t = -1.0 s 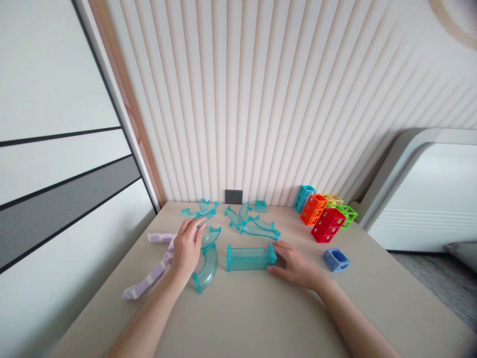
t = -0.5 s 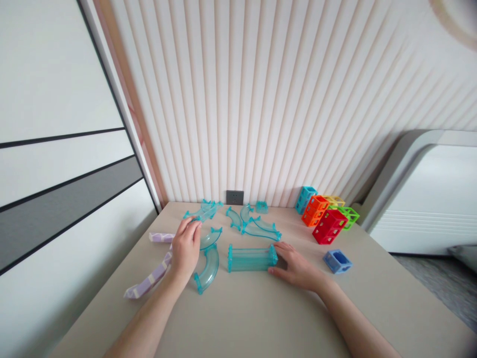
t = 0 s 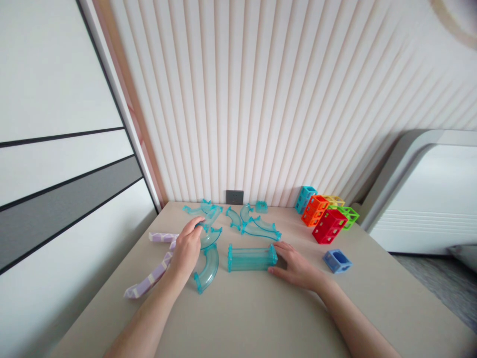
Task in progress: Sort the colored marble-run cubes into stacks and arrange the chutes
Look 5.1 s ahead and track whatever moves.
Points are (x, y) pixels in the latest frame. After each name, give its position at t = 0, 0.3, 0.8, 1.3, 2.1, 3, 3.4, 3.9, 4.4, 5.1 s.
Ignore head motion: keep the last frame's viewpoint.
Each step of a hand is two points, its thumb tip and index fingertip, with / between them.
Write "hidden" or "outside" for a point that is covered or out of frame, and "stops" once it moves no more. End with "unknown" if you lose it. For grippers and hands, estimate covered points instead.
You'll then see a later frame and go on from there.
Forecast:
straight teal chute: (211, 218) (212, 216) (237, 234) (253, 253) (254, 243) (252, 250) stops
left hand: (196, 231)/(206, 231) (197, 229)/(205, 231) (216, 240)/(224, 239) (227, 255)/(238, 258) (230, 253)/(228, 247) (231, 259)/(234, 236) (231, 259)/(233, 236) (233, 265)/(232, 236) (233, 267)/(230, 244) (233, 264)/(230, 251)
right hand: (270, 271)/(267, 254) (270, 270)/(268, 256) (276, 267)/(270, 242) (275, 256)/(268, 240) (277, 253)/(274, 233) (275, 263)/(271, 237) (274, 262)/(271, 243) (273, 265)/(268, 244) (273, 271)/(267, 252) (272, 265)/(269, 254)

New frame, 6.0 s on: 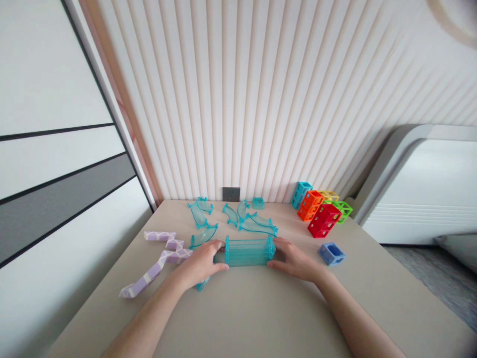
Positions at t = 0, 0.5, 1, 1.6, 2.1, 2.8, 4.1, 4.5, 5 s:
straight teal chute stack: (248, 259) (249, 258) (248, 258) (248, 258) (249, 258) (249, 258) (278, 250) (288, 242) (289, 237)
straight teal chute: (248, 245) (249, 245) (248, 244) (248, 244) (249, 244) (250, 245) (277, 238) (288, 231) (288, 226)
wavy teal chute: (256, 230) (256, 230) (256, 230) (256, 230) (254, 226) (241, 222) stops
curved teal chute: (231, 215) (231, 215) (231, 215) (231, 215) (231, 214) (218, 212) stops
curved teal chute: (241, 210) (241, 210) (241, 210) (241, 210) (241, 208) (231, 209) stops
curved teal chute: (259, 222) (259, 222) (259, 222) (259, 222) (258, 220) (245, 216) stops
left hand: (226, 264)/(228, 248) (225, 265)/(228, 249) (228, 267)/(228, 248) (227, 265)/(229, 248) (229, 266)/(229, 249) (229, 268)/(229, 250) (260, 261)/(255, 250) (271, 249)/(265, 240) (270, 243)/(265, 232)
right hand: (269, 264)/(264, 250) (268, 264)/(267, 254) (269, 265)/(265, 252) (285, 234)/(275, 229) (272, 226)/(268, 221) (264, 205)/(263, 202) (292, 291)/(287, 270) (282, 275)/(281, 253) (277, 262)/(281, 244)

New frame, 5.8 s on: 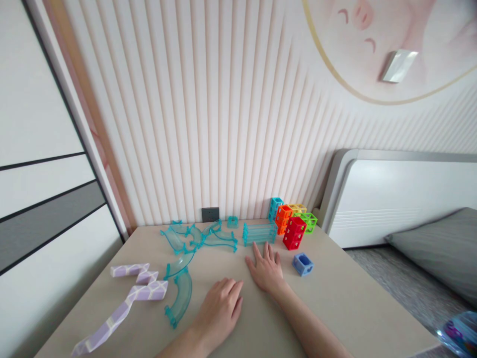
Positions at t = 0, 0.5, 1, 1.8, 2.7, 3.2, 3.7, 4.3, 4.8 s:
straight teal chute stack: (259, 238) (258, 226) (257, 221) hidden (255, 218) stops
straight teal chute: (259, 230) (257, 218) (257, 214) hidden (255, 211) stops
left hand: (235, 296)/(244, 284) (231, 293)/(238, 289) (230, 295)/(237, 292) (228, 296)/(236, 294) (230, 301)/(236, 300) (228, 303)/(235, 302) stops
right hand: (248, 257)/(256, 243) (247, 240)/(255, 230) (247, 236)/(254, 227) unknown

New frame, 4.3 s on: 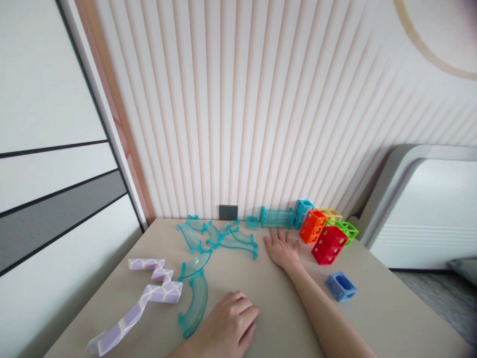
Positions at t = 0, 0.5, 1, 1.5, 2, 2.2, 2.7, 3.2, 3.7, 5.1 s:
wavy teal chute: (238, 247) (238, 247) (237, 245) (239, 246) (251, 258) (249, 260) (255, 269) (255, 279) (257, 280) (255, 288)
left hand: (250, 325)/(255, 326) (252, 326)/(257, 325) (253, 321)/(261, 319) (255, 326)/(261, 323) (235, 295)/(246, 269) (231, 289)/(235, 259) (236, 289)/(243, 265) (244, 299)/(243, 284) (243, 302)/(242, 286) (240, 299)/(241, 278)
right hand: (267, 237)/(272, 228) (267, 237)/(265, 231) (252, 251)/(249, 250) (258, 247)/(254, 246) (265, 256)/(263, 254) (266, 255)/(265, 257) (270, 251)/(267, 250) (267, 255)/(265, 258) (212, 247)/(212, 247) (217, 222)/(212, 219)

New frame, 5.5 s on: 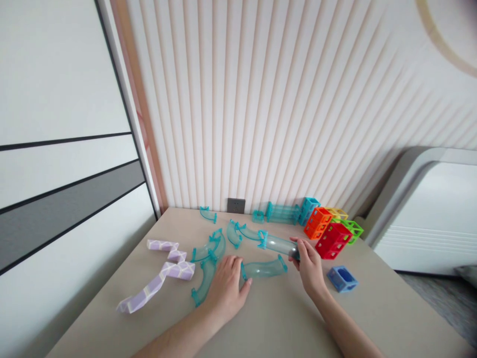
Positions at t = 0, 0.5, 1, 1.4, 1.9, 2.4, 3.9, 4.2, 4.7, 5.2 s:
wavy teal chute: (264, 268) (263, 271) (264, 271) (263, 271) (259, 263) (295, 233) (261, 251) (258, 247) (264, 246) (265, 248)
wavy teal chute: (279, 245) (270, 257) (266, 260) (260, 243) (250, 230) (264, 247) (261, 261) (258, 255) (265, 255) (266, 258)
left hand: (246, 277)/(246, 263) (245, 277)/(243, 256) (250, 271)/(250, 253) (244, 259)/(238, 248) (236, 252)/(236, 246) (243, 259)/(240, 244) (240, 254)/(239, 247) (239, 252)/(237, 246) (246, 260)/(249, 251) (241, 254)/(244, 252)
right hand: (299, 238)/(291, 239) (291, 242)/(283, 246) (290, 243)/(278, 244) (273, 264)/(269, 251) (270, 270)/(264, 260) (309, 233)/(300, 239) (287, 248)/(275, 240) (281, 253)/(271, 252) (289, 246)/(279, 243) (292, 245)/(281, 245)

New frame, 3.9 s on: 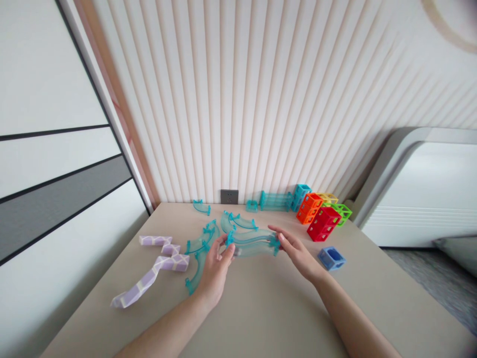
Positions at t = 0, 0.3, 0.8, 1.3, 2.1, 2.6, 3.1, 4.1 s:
wavy teal chute: (253, 248) (250, 243) (256, 242) (257, 245) (261, 252) (256, 240) (254, 241) (258, 246)
left hand: (232, 243)/(231, 237) (230, 241)/(229, 236) (237, 248)/(241, 239) (232, 243)/(236, 241) (242, 253)/(244, 253) (233, 243)/(235, 238) (235, 244)/(233, 234) (247, 261)/(239, 245)
right hand: (278, 234)/(267, 227) (272, 239)/(263, 239) (280, 232)/(270, 230) (283, 231)/(272, 231) (282, 229)/(272, 235) (281, 231)/(272, 234) (278, 235)/(269, 229) (275, 237)/(276, 222)

